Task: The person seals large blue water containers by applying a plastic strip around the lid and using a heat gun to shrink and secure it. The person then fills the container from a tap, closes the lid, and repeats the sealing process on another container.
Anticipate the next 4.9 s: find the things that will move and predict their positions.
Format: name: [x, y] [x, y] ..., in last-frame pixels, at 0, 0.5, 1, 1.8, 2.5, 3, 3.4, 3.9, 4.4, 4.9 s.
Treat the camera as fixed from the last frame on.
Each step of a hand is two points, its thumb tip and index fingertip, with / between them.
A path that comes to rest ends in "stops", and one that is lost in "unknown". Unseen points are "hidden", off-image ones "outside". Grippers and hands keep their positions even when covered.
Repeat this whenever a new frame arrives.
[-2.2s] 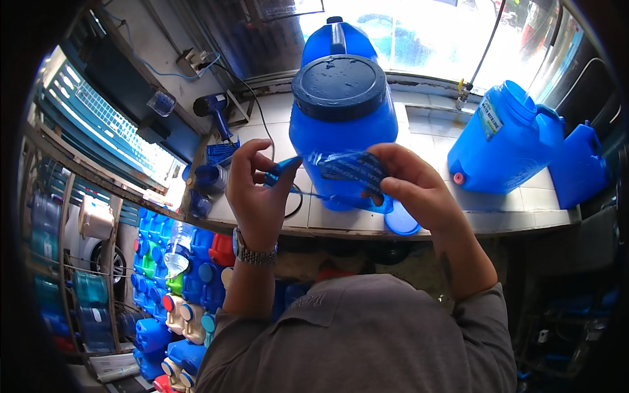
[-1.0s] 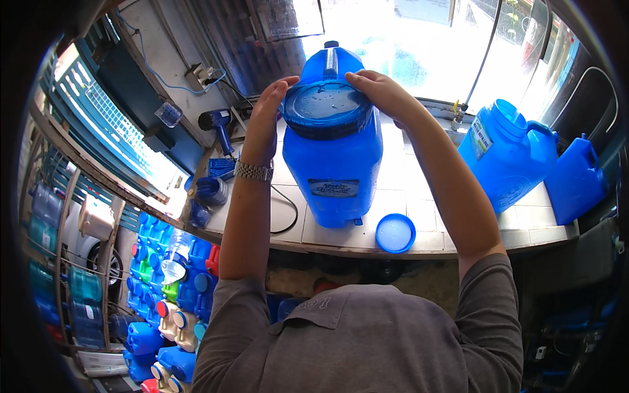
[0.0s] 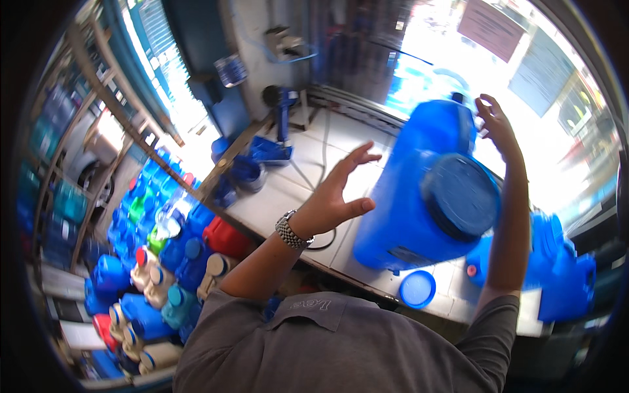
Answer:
small blue plastic cap seal: hidden hidden hidden hidden hidden [227, 53] [220, 50] [324, 41] [444, 84] [459, 93]
left hand: [373, 208]/[368, 144] [220, 180]/[217, 175] [221, 189]/[218, 189] [226, 63]/[227, 61] [230, 55]/[225, 54] [234, 52]/[223, 55] [222, 44]/[218, 46] [319, 36]/[322, 34] [444, 89]/[444, 83] [457, 92]/[454, 89]
right hand: [474, 98]/[479, 96] [459, 97]/[453, 98] [504, 124]/[506, 105] [542, 223]/[543, 196] [532, 303]/[535, 280] [519, 299]/[522, 276] [517, 308]/[520, 286] [517, 309]/[521, 289] [496, 354]/[498, 339] [498, 350]/[500, 337]

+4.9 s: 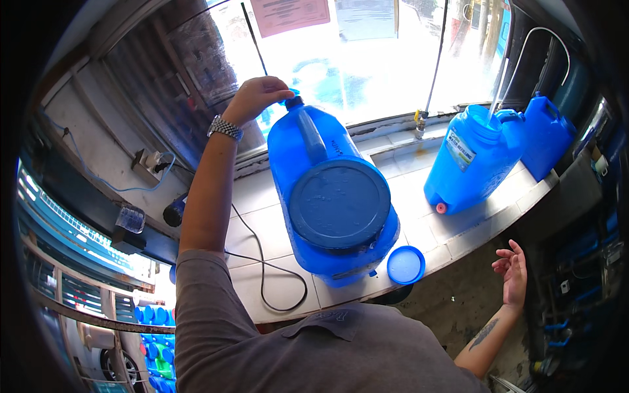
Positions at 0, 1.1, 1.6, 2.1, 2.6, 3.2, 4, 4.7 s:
dark blue DIY heat gun: [176, 211] [176, 211] [176, 211] [187, 221] [320, 321] [471, 178] [452, 145] [445, 147]
left hand: [291, 95]/[289, 93] [298, 98]/[301, 90] [226, 289]/[226, 277] [218, 335]/[219, 326] [252, 135]/[262, 127] [298, 98]/[304, 95] [296, 97]/[302, 95] [256, 89]/[284, 94]
right hand: [517, 254]/[511, 241] [440, 274]/[437, 265] [239, 258]/[237, 243] [196, 234]/[198, 216] [412, 382]/[417, 254] [476, 214]/[462, 196] [463, 175]/[445, 163] [457, 178]/[442, 164]

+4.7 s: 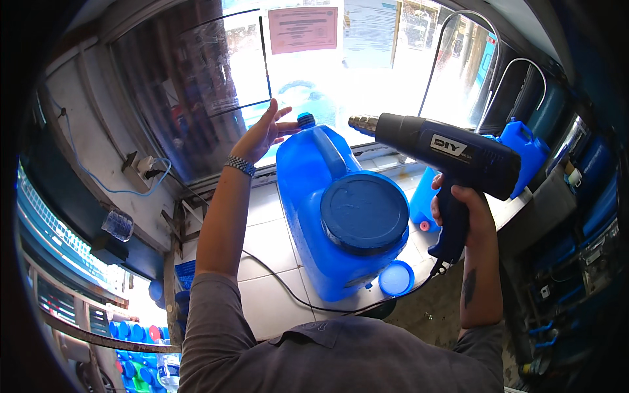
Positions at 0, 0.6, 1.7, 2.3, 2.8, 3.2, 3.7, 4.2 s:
dark blue DIY heat gun: [450, 160] [438, 146] [434, 120] [467, 163] [490, 189] [500, 197] [500, 203] [506, 207]
left hand: [272, 100]/[290, 110] [270, 96]/[284, 105] [288, 96]/[289, 108] [320, 108]/[312, 119] [310, 101]/[320, 99] [296, 112]/[289, 118] [322, 101]/[319, 108] [327, 105]/[311, 113]
right hand: [456, 186]/[441, 177] [445, 175]/[432, 162] [435, 150]/[428, 136] [477, 200]/[465, 184] [499, 227]/[487, 206] [507, 232]/[493, 216] [503, 238]/[492, 221] [511, 243]/[498, 225]

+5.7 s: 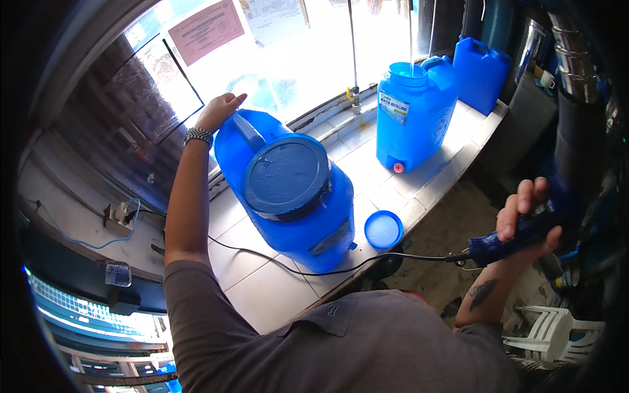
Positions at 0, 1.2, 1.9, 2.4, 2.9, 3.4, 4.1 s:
dark blue DIY heat gun: [572, 182] [466, 199] [461, 196] [464, 196] [471, 189] [473, 182] [475, 178]
left hand: [245, 97]/[236, 104] [293, 217]/[272, 153] [197, 178]/[221, 149] [226, 233]/[212, 188] [203, 208]/[196, 169] [243, 265]/[218, 200] [202, 209]/[210, 163]
right hand: [558, 234]/[537, 193] [482, 228]/[461, 218] [481, 225]/[458, 220] [486, 224]/[463, 219] [492, 221]/[469, 213] [494, 215]/[472, 208] [498, 212]/[473, 202]

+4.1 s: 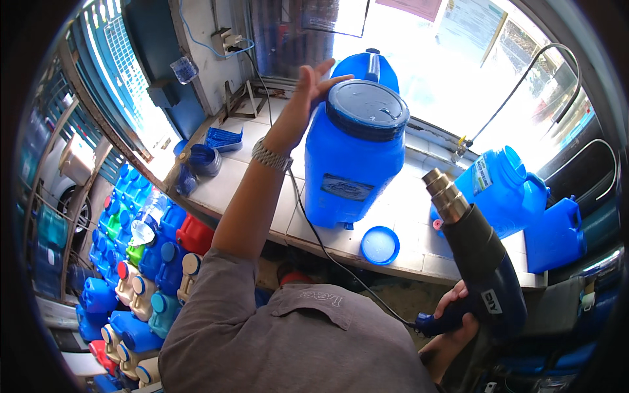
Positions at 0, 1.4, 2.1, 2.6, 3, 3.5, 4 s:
dark blue DIY heat gun: [482, 275] [496, 278] [492, 278] [494, 275] [500, 254] [499, 238] [266, 121]
left hand: [301, 66]/[332, 61] [354, 59]/[346, 66] [358, 152]/[407, 132] [385, 139]/[395, 100] [385, 147]/[402, 118] [390, 159]/[415, 130] [246, 223]/[251, 210]
right hand: [469, 318]/[460, 292] [475, 313]/[468, 288] [475, 312]/[469, 287] [479, 311]/[472, 288] [489, 299]/[481, 280] [487, 287]/[479, 271] [245, 153]/[265, 135]

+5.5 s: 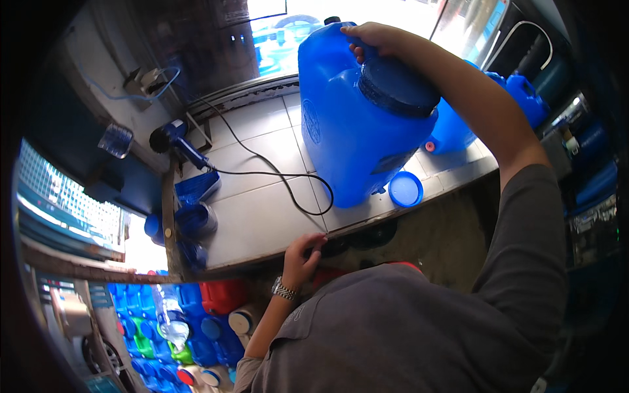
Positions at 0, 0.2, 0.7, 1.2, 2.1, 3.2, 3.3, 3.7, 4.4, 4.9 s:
large blue water container with dark lid: [362, 116] [364, 128] [418, 220] [399, 288] [374, 341] [373, 332] hidden hidden hidden hidden
large blue printed plastic seal band: [397, 87] [398, 101] [507, 199] hidden hidden hidden hidden hidden hidden hidden
small blue plastic cap seal: [332, 21] [336, 29] [379, 251] [418, 309] [391, 363] hidden hidden hidden hidden hidden
left hand: [314, 249]/[322, 235] [326, 251]/[326, 232] [419, 277]/[348, 300] [438, 338]/[426, 349] [499, 306]/[498, 308] [366, 346]/[359, 345] [357, 337]/[351, 334] [358, 271]/[349, 269] [179, 256]/[177, 261] [180, 255]/[176, 257]
right hand: [338, 27]/[344, 41] [340, 38]/[348, 54] [437, 242]/[431, 223] [422, 301]/[414, 285] [391, 359]/[384, 348] [450, 221]/[448, 222] [456, 227]/[454, 230] [439, 205]/[436, 208] [433, 224]/[435, 230] [418, 226]/[419, 231]

